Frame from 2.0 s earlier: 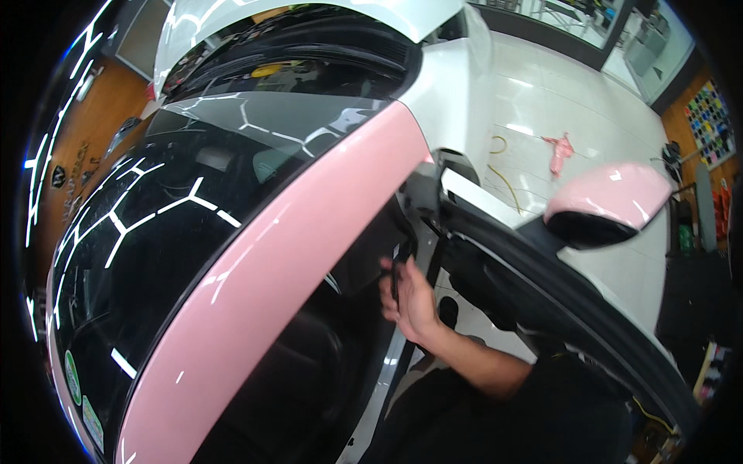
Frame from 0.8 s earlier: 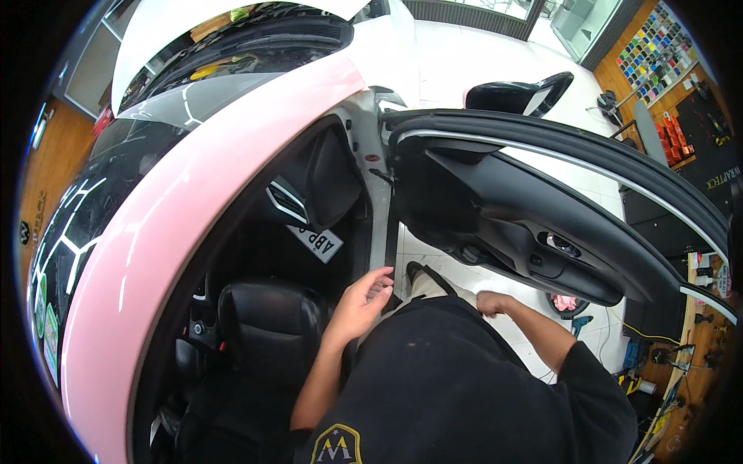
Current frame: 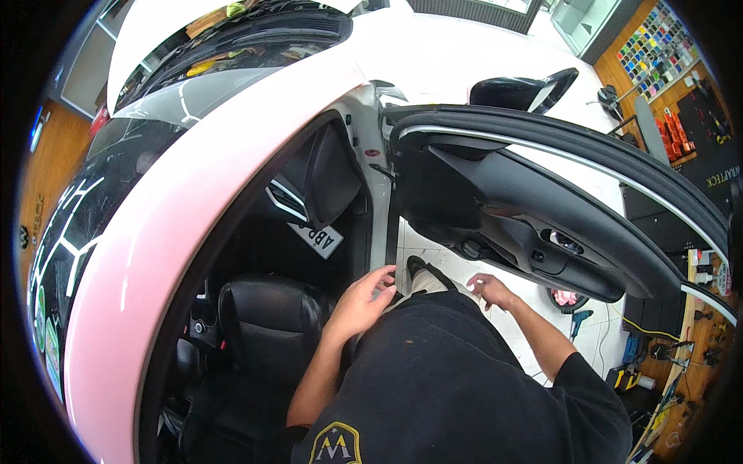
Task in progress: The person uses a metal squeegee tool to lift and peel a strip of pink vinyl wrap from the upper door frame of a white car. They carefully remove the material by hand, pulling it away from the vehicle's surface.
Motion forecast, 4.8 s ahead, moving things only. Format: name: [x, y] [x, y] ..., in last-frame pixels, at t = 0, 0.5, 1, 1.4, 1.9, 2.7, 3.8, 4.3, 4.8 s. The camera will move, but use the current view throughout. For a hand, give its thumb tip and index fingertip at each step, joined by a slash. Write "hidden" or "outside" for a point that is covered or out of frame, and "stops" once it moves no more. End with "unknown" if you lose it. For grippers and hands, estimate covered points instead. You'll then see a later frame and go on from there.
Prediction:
left hand: [392, 291]/[393, 269] [395, 298]/[393, 274] [391, 303]/[383, 275] [382, 237]/[386, 220] [371, 83]/[382, 87] [371, 67]/[373, 68] [365, 76]/[370, 79] [365, 120]/[366, 113] [383, 212]/[390, 204]
right hand: [478, 288]/[471, 284] [479, 307]/[480, 307] [451, 290]/[448, 288] [470, 304]/[468, 298] [386, 12]/[396, 21] [394, 52]/[402, 62] outside/[377, 5] [453, 250]/[455, 253] [462, 300]/[465, 299]

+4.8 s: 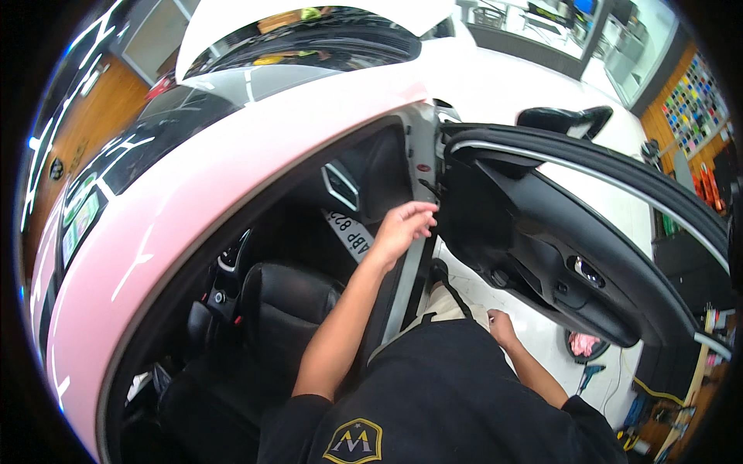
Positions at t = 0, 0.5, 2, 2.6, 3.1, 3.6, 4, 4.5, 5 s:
left hand: [427, 213]/[434, 209] [402, 262]/[406, 254] outside outside outside stops
right hand: [482, 323]/[485, 324] [495, 302]/[491, 296] [338, 375]/[314, 377] unknown

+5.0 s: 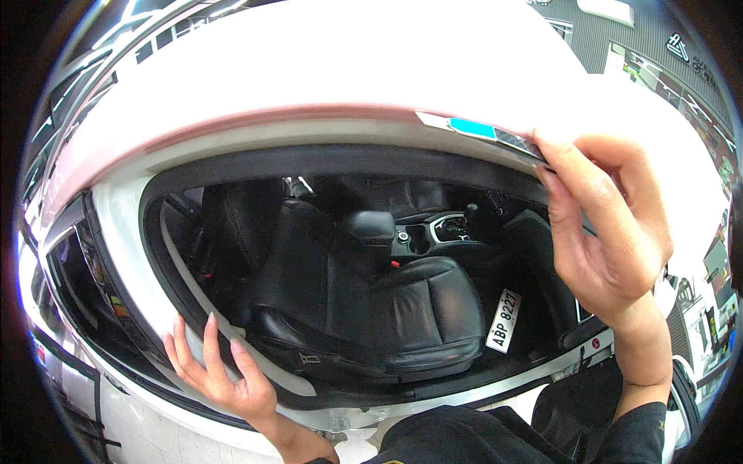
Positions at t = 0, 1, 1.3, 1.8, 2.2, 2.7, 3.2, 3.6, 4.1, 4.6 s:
slim metal cutter tool with blue patch: [496, 135] [553, 165] [562, 173] [584, 189] [595, 198] [609, 218] [619, 233] [621, 238] [620, 244] [622, 249]
left hand: [225, 346]/[207, 319] [221, 340]/[207, 316] [220, 339]/[205, 316] [214, 339]/[200, 316] [214, 337]/[197, 314] [210, 334]/[194, 313] [203, 333]/[187, 316] [195, 333]/[180, 315] [213, 341]/[192, 299] outside
right hand: [560, 174]/[548, 139] [602, 199]/[599, 171] [606, 204]/[604, 178] [618, 217]/[619, 192] [624, 227]/[627, 203] [632, 242]/[638, 220] [639, 260]/[646, 237] [638, 260]/[645, 239] [635, 263]/[645, 243] [633, 267]/[646, 247]

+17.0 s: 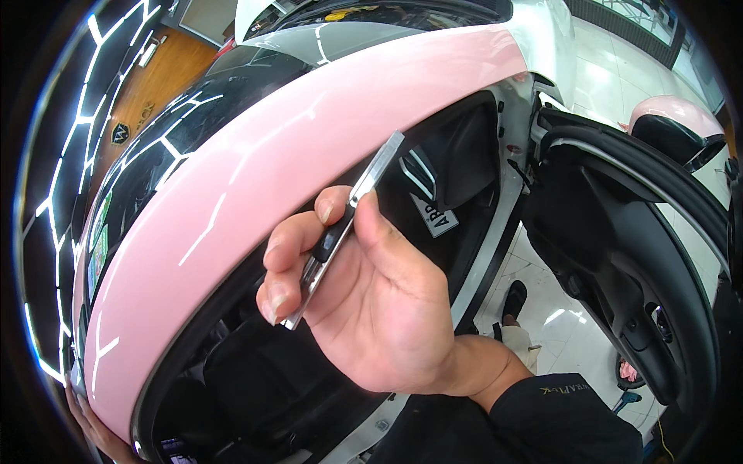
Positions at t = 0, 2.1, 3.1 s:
left hand: [77, 400]/[67, 379] [510, 196]/[505, 171] [523, 85]/[517, 86]
right hand: [374, 192]/[348, 215] [554, 361]/[551, 356] [554, 355]/[555, 353]

